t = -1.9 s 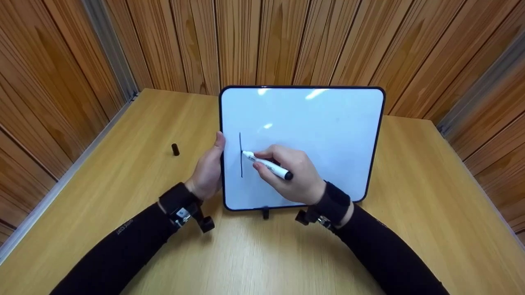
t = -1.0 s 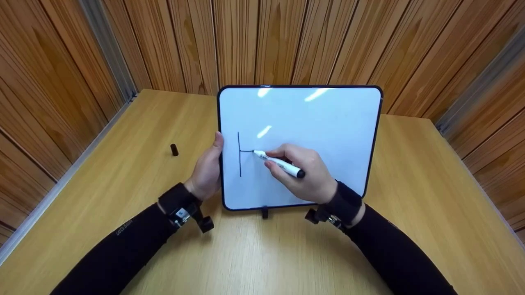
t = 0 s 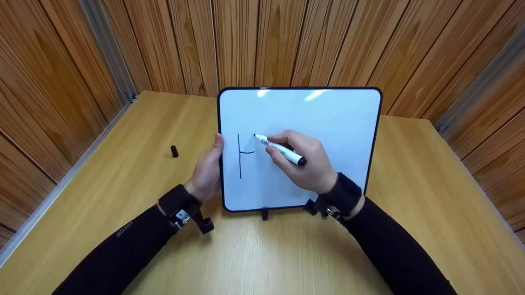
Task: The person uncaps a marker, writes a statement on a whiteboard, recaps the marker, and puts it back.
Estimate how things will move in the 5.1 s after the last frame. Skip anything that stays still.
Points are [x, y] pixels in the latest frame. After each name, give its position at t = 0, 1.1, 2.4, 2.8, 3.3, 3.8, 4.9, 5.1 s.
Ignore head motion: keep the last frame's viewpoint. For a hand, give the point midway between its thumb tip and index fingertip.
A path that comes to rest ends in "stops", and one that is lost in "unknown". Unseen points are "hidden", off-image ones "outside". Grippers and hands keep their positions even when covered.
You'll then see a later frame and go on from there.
white marker with black end: [281, 149] [281, 173] [281, 186] [289, 178] [293, 171] stops
right hand: [273, 148] [272, 172] [272, 186] [280, 177] [284, 169] stops

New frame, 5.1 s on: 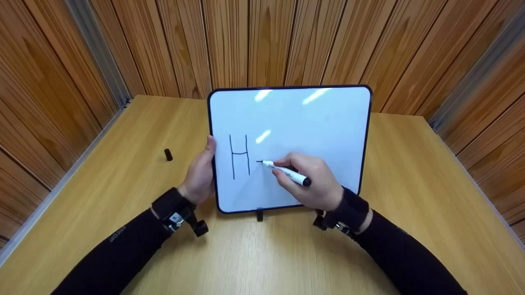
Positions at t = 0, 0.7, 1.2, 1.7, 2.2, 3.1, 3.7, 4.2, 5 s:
white marker with black end: [287, 172] [289, 168] [282, 172] [283, 177] [290, 173] [298, 155] [297, 155] [295, 157] [296, 168]
right hand: [279, 171] [282, 166] [274, 171] [275, 177] [283, 173] [290, 154] [289, 153] [288, 156] [287, 168]

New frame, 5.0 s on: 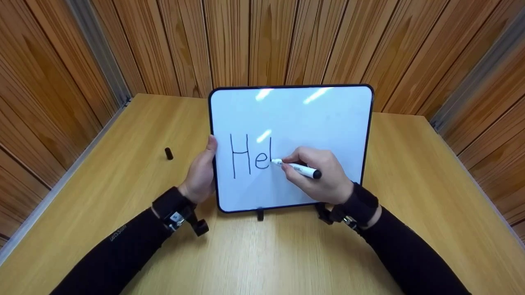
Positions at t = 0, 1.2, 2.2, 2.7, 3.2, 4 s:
white marker with black end: [297, 168] [306, 157] [304, 152] [304, 156] [304, 160] [302, 167]
right hand: [288, 168] [298, 156] [296, 150] [296, 155] [295, 161] [294, 168]

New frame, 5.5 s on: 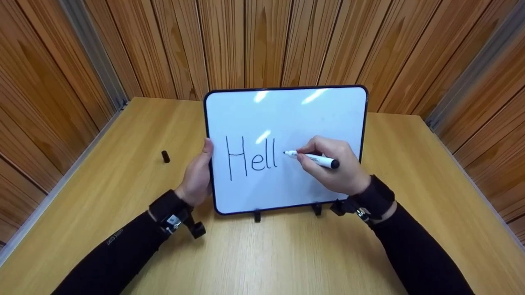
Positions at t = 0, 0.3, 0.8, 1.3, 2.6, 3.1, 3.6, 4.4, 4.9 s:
white marker with black end: [312, 158] [312, 158] [311, 158] [308, 159] [311, 162] [314, 156] [308, 157] [327, 153] [325, 151]
right hand: [303, 158] [303, 158] [303, 158] [300, 159] [303, 165] [304, 156] [300, 157] [318, 151] [317, 150]

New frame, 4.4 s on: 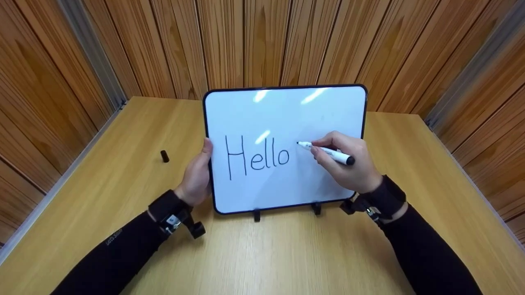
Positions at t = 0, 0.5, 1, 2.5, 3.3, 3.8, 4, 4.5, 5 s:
right hand: [317, 150] [316, 150] [316, 150] [316, 153] [317, 163] [320, 151] [321, 150] [320, 154] [322, 159]

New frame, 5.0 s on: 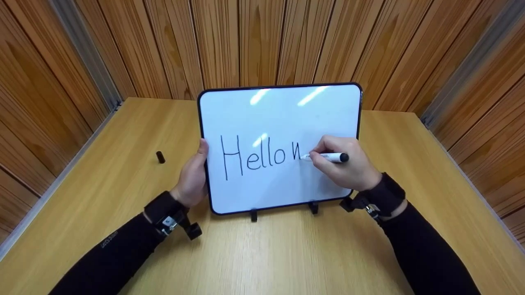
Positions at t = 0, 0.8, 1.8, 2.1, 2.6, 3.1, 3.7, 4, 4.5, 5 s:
white marker with black end: [325, 157] [329, 148] [340, 153] [338, 153] [336, 153] [333, 156] [336, 158] [340, 154] stops
right hand: [318, 158] [320, 145] [332, 149] [331, 150] [329, 151] [325, 156] [329, 159] [333, 152] [327, 150] [327, 152]

